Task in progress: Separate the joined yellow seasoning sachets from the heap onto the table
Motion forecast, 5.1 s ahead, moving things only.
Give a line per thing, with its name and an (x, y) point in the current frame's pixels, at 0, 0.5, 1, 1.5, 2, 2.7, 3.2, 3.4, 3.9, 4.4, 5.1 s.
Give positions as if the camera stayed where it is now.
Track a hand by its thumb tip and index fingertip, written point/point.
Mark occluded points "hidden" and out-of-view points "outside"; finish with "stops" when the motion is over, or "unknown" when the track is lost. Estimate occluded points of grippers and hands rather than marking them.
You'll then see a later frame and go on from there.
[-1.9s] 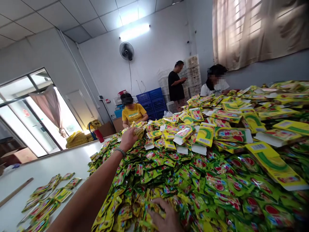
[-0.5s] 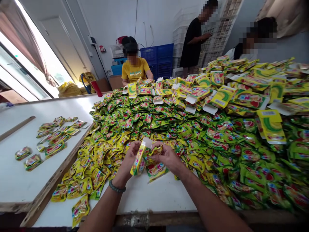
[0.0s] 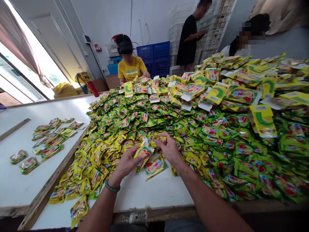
yellow printed carton: (143, 153) (142, 157) (142, 155) (143, 154) (143, 155) (142, 154) (108, 152) (91, 152) (37, 149) stops
yellow printed carton: hidden hidden hidden hidden (142, 167) (142, 167) (142, 167) (138, 159) (136, 156) (145, 159) (147, 163)
bunch of yellow and green sachets: (157, 140) (153, 147) hidden hidden hidden hidden hidden hidden hidden hidden hidden
right hand: (154, 140)/(156, 137) (151, 152)/(149, 146) (151, 149)/(151, 144) (150, 150)/(151, 150) (150, 152)/(149, 152) (148, 153)/(148, 142) (158, 139)/(157, 139) (160, 139)/(158, 139) (146, 135)/(139, 127) (154, 137)/(155, 133) (153, 140)/(155, 136)

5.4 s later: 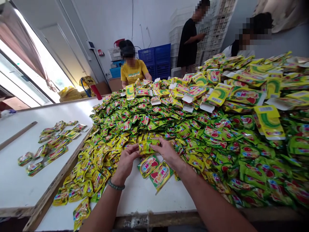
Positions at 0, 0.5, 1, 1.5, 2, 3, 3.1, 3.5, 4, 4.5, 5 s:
yellow printed carton: (148, 166) (153, 162) (144, 156) (146, 158) (142, 158) (142, 157) (144, 156) (139, 155) (48, 142) stops
bunch of yellow and green sachets: (147, 146) (160, 139) (156, 144) (155, 144) hidden hidden hidden hidden hidden hidden hidden
bunch of yellow and green sachets: hidden hidden hidden hidden hidden hidden hidden hidden (145, 159) (181, 125) (155, 142)
left hand: (140, 151)/(140, 145) (151, 161)/(146, 155) (144, 153)/(143, 151) (145, 153)/(145, 151) (143, 152)/(143, 149) (144, 150)/(143, 146) (145, 150)/(143, 144) (140, 154)/(140, 150) (108, 132)/(105, 129) (180, 154)/(178, 150) (152, 150)/(146, 147)
right hand: (151, 144)/(151, 139) (156, 140)/(159, 134) (157, 143)/(155, 139) (154, 147)/(154, 138) (150, 148)/(154, 139) (145, 155)/(145, 140) (146, 152)/(148, 138) (147, 151)/(148, 136) (144, 167)/(143, 158) (174, 127)/(178, 126) (159, 140)/(160, 138)

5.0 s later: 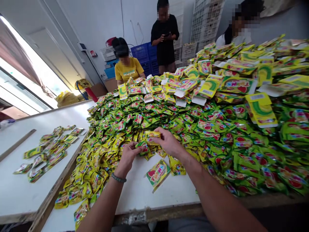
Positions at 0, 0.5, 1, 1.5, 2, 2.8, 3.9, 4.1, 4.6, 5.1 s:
yellow printed carton: (158, 174) (158, 174) (158, 174) (158, 174) (158, 174) (143, 154) (143, 153) (144, 149) (145, 152) (143, 156)
bunch of yellow and green sachets: (149, 140) (142, 148) (144, 147) (146, 145) (147, 143) (154, 137) (155, 140) (159, 133) (155, 138) (148, 143)
left hand: (145, 148)/(140, 146) (140, 150)/(139, 146) (143, 151)/(140, 144) (142, 148)/(140, 145) (144, 149)/(140, 142) (145, 153)/(142, 146) (144, 155)/(142, 150) (143, 152)/(144, 148) (146, 153)/(147, 149) (148, 156)/(147, 152)
right hand: (151, 137)/(153, 136) (143, 146)/(145, 145) (143, 146)/(145, 143) (146, 140)/(150, 141) (142, 145)/(144, 143) (150, 136)/(151, 135) (151, 143)/(151, 142) (152, 137)/(154, 135) (150, 143)/(150, 139) (148, 146)/(150, 147)

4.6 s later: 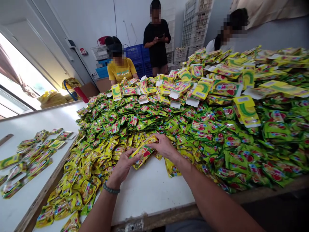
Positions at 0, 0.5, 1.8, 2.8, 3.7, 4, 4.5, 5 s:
yellow printed carton: (142, 155) (140, 160) (50, 141) stops
bunch of yellow and green sachets: (151, 140) (144, 146) hidden hidden hidden hidden hidden hidden
bunch of yellow and green sachets: hidden hidden (144, 157) (142, 147) (144, 151) (145, 153) (143, 152) (149, 140)
left hand: (142, 156)/(143, 152) (145, 159)/(144, 155) (72, 130)/(62, 125) (137, 146)/(136, 147) (140, 149)/(141, 145) (142, 151)/(140, 147) (141, 150)/(139, 149) (133, 125)/(131, 127)
right hand: (146, 146)/(146, 142) (145, 149)/(147, 150) (147, 157)/(140, 154) (148, 145)/(145, 140) (144, 152)/(146, 147) (142, 149)/(142, 147) (143, 147)/(143, 146) (147, 137)/(148, 137)

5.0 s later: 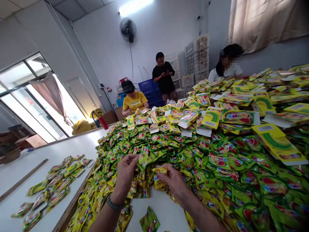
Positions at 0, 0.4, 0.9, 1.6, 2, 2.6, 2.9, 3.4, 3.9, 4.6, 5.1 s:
yellow printed carton: hidden hidden hidden (139, 186) (139, 179) (145, 196) (146, 199) (146, 202) (149, 204) (145, 205) (143, 210)
bunch of yellow and green sachets: (159, 177) (171, 161) (167, 169) (160, 180) (162, 181) (165, 173) (163, 177) (161, 180) hidden hidden hidden
left hand: (143, 158)/(141, 159) (167, 162)/(160, 161) unknown
right hand: (157, 173)/(158, 172) (172, 159)/(175, 161) (163, 169)/(165, 170) (156, 186)/(158, 184) (156, 185)/(159, 178) (159, 174)/(162, 172) (160, 176)/(159, 175) (158, 182)/(159, 180) (153, 182)/(155, 181) (152, 186)/(153, 187) (151, 189)/(149, 185)

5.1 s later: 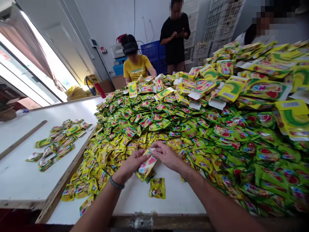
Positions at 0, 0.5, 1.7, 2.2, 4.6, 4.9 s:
yellow printed carton: (147, 164) (58, 134) hidden hidden hidden hidden
yellow sachet: (157, 188) (157, 188) (156, 149) (155, 145) hidden hidden
left hand: (147, 155)/(148, 156) (126, 150)/(122, 151) (154, 149)/(149, 149) (149, 146)/(147, 146) (165, 92)/(170, 83) (137, 102)/(135, 93)
right hand: (152, 150)/(151, 147) (153, 152)/(156, 155) unknown

